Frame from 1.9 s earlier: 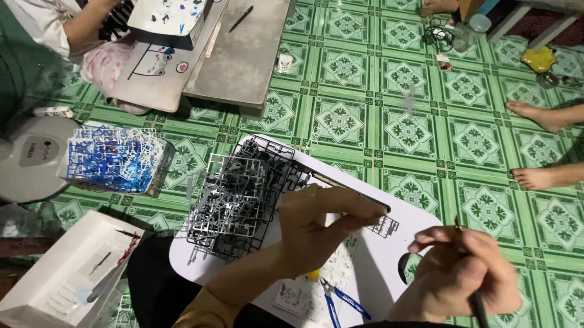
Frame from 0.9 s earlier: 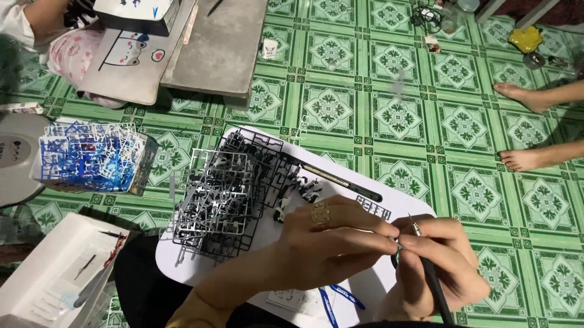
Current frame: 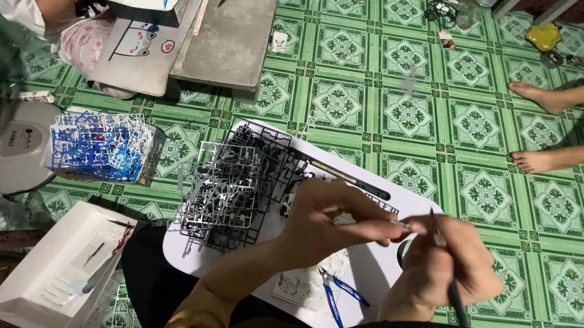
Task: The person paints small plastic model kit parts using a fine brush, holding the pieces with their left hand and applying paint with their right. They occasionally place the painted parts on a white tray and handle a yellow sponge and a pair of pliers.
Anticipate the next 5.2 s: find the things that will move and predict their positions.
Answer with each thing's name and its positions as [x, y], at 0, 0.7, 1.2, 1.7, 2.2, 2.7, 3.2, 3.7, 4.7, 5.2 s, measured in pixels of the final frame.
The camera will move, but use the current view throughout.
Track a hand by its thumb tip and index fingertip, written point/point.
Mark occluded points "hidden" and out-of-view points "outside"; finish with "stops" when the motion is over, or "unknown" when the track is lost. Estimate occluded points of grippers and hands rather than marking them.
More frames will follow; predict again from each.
black-handled hobby knife: [449, 278] [431, 280] [429, 279] [431, 279] [449, 276] [450, 273] [460, 269] [451, 272] [420, 191] [435, 192]
tiny gray model part: [402, 225] [401, 220] [402, 221] [395, 217] [412, 236] [413, 243] [410, 242] [411, 238] [401, 217] [400, 215]
left hand: [388, 239]/[387, 224] [389, 233]/[382, 218] [391, 239]/[384, 221] [380, 235]/[372, 222] [401, 251]/[394, 230] [402, 262]/[398, 245] [403, 259]/[397, 237] [404, 255]/[397, 240] [387, 233]/[394, 215] [392, 229]/[391, 208]
right hand: [441, 243]/[440, 225] [416, 256]/[433, 242] [416, 256]/[432, 242] [416, 246]/[434, 233] [428, 248]/[428, 233] [423, 250]/[424, 237] [422, 243]/[418, 233] [424, 246]/[427, 237] [408, 188]/[406, 183] [419, 193]/[414, 185]

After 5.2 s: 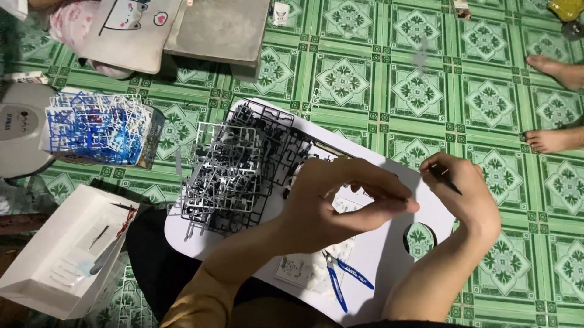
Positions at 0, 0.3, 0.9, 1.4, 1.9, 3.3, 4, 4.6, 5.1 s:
black-handled hobby knife: [444, 179] [544, 240] [467, 278] [444, 253] [429, 249] [475, 274] [480, 274] hidden hidden
tiny gray model part: [410, 201] [404, 198] [425, 224] [432, 206] [419, 206] [431, 219] [434, 220] [413, 202] [363, 223]
left hand: [400, 216]/[400, 194] [399, 216]/[401, 194] [417, 236]/[423, 219] [409, 215]/[415, 207] [396, 216]/[402, 206] [425, 232]/[430, 220] [424, 230]/[434, 222] [400, 211]/[409, 199] [353, 227]/[358, 217]
right hand: [428, 179]/[423, 171] [502, 178]/[496, 174] [445, 255]/[451, 236] [451, 231]/[452, 220] [439, 232]/[442, 220] [441, 243]/[449, 231] [444, 246]/[448, 230] [561, 318]/[528, 288] unknown

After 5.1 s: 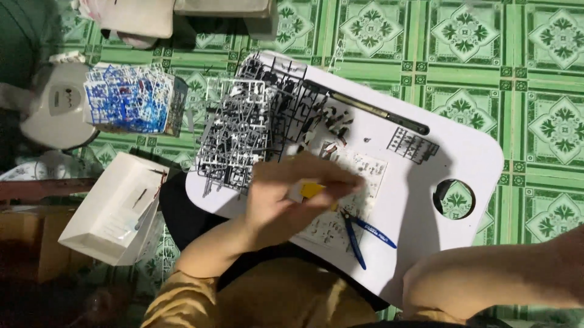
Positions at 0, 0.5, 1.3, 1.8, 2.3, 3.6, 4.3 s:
black-handled hobby knife: hidden [476, 139] [390, 210] [399, 174] [396, 209] stops
tiny gray model part: [358, 185] [312, 204] [330, 191] [344, 191] [339, 177] [377, 201] [385, 199]
left hand: [347, 189]/[350, 179] [308, 205]/[306, 198] [326, 196]/[331, 188] [340, 200]/[341, 185] [333, 181]/[336, 174] [365, 220]/[372, 192] [376, 217]/[382, 195]

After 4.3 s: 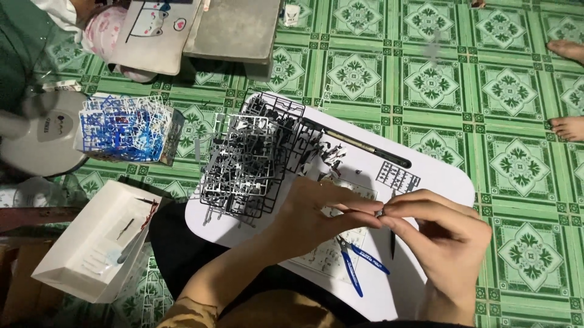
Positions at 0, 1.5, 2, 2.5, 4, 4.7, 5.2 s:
black-handled hobby knife: [392, 232] [392, 232] [392, 232] [392, 232] [392, 232] [392, 232] [392, 220]
tiny gray model part: [379, 213] [383, 220] [382, 225] [373, 229] [364, 219] [403, 228] hidden
left hand: [372, 228]/[377, 207] [372, 233]/[380, 214] [370, 230]/[377, 217] [324, 218]/[328, 210] [334, 220]/[335, 215] [328, 218]/[329, 213] [328, 214]/[329, 214]
right hand: [383, 223]/[390, 213] [383, 227]/[393, 220] [381, 236]/[393, 223] [376, 235]/[377, 230] [365, 224]/[366, 215] [413, 228]/[414, 218] [393, 229]/[399, 224]

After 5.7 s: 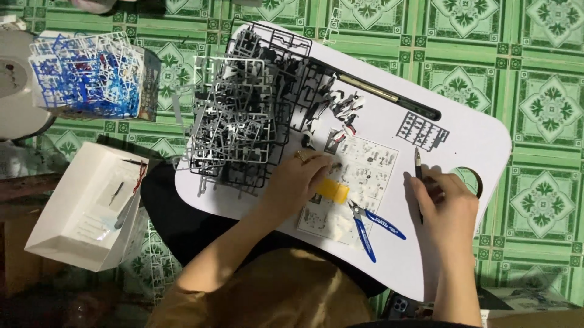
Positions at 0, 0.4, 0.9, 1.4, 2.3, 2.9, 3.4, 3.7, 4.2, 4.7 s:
black-handled hobby knife: [419, 180] [417, 175] [474, 92] [450, 98] [464, 96] [373, 81] [387, 91] stops
tiny gray model part: hidden hidden hidden hidden hidden hidden hidden hidden [407, 198] [359, 215]
left hand: [330, 165]/[332, 163] [343, 188]/[343, 181] [322, 190]/[328, 180] [316, 187]/[322, 178] [314, 186]/[319, 176] [317, 184]/[321, 178] [313, 183]/[317, 179] [312, 184]/[317, 177] [310, 185]/[313, 177] [338, 216]/[345, 207]
right hand: [413, 180]/[425, 175] [409, 173]/[419, 174] [475, 93]/[484, 86] [437, 102]/[442, 96] [479, 98]/[488, 95] [376, 89]/[381, 79] [406, 98]/[399, 90] [411, 157]/[405, 144] [411, 201]/[413, 198] [365, 219]/[369, 212]

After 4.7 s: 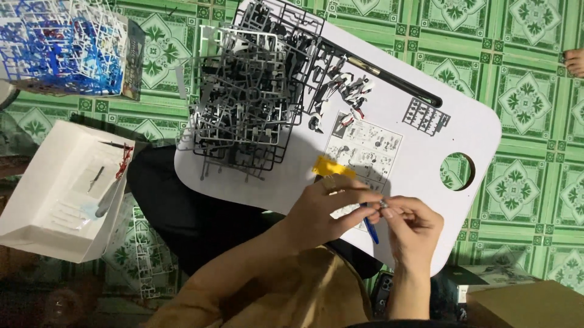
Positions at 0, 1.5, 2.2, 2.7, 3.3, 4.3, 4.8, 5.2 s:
blue-handled pliers: [370, 225] [370, 225] [370, 225] [378, 206] [397, 198] [408, 134] stops
left hand: [370, 206]/[378, 197] [335, 187]/[339, 184] [337, 191]/[337, 190] [332, 194]/[340, 187] [330, 193]/[336, 186] [327, 190]/[333, 186] [333, 196]/[333, 188] [333, 191]/[337, 184]
right hand: [382, 209]/[386, 201] [381, 157]/[389, 143] [377, 146]/[380, 139] [373, 226]/[389, 192] [395, 216]/[406, 189] [400, 157]/[418, 130] [368, 154]/[368, 147] [347, 184]/[352, 167]

